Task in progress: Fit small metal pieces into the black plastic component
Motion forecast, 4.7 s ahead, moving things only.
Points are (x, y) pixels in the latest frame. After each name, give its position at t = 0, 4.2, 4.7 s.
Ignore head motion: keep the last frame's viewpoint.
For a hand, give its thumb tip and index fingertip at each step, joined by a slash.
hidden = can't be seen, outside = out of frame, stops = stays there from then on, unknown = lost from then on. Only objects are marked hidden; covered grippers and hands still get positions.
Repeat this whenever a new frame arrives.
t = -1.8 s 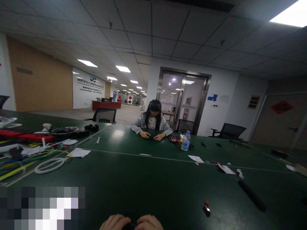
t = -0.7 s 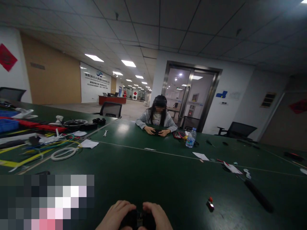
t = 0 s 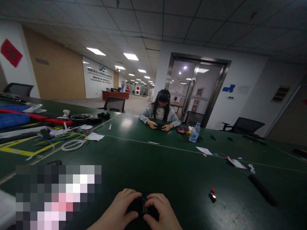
small metal piece: (145, 210) (164, 185) (163, 185)
right hand: (149, 220)/(144, 210) (165, 184)/(161, 183) (164, 186)/(161, 183)

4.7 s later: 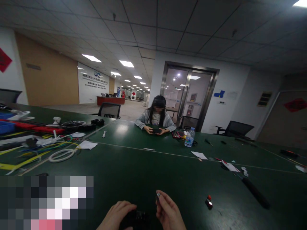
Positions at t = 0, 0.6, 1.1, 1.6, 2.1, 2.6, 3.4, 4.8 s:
small metal piece: (158, 194) (142, 216) (139, 223) stops
right hand: (159, 195)/(156, 192) (143, 222)/(139, 214) outside/(136, 221) outside/(136, 222) outside/(138, 221) outside/(139, 220) outside/(140, 219) outside/(140, 218)

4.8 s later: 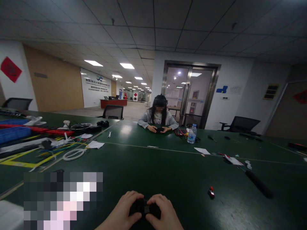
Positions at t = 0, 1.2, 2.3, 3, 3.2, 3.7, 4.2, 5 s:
small metal piece: (147, 209) (158, 191) (161, 187) (148, 205) (148, 206) (148, 205) (148, 205) (148, 202)
left hand: (137, 218)/(145, 200) (136, 215)/(145, 197) (136, 214)/(145, 197) (137, 216)/(145, 196) (137, 215)/(146, 196) (137, 216)/(145, 194) (138, 216)/(145, 200) (142, 204)/(144, 190)
right hand: (151, 218)/(147, 206) (158, 194)/(157, 185) (162, 186)/(160, 185) (150, 211)/(145, 204) (150, 214)/(144, 205) (152, 216)/(146, 201) (153, 212)/(147, 200) (150, 209)/(147, 202)

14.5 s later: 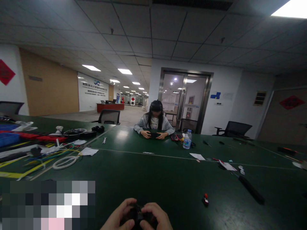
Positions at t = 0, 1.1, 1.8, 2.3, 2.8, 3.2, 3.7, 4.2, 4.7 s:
small metal piece: hidden (145, 209) (169, 192) (168, 191) (166, 191) (163, 195) stops
right hand: (142, 226)/(140, 213) (145, 211)/(145, 206) (171, 193)/(170, 190) (171, 192)/(168, 189) (169, 193)/(167, 188) (166, 195)/(163, 189) (166, 195)/(162, 190) stops

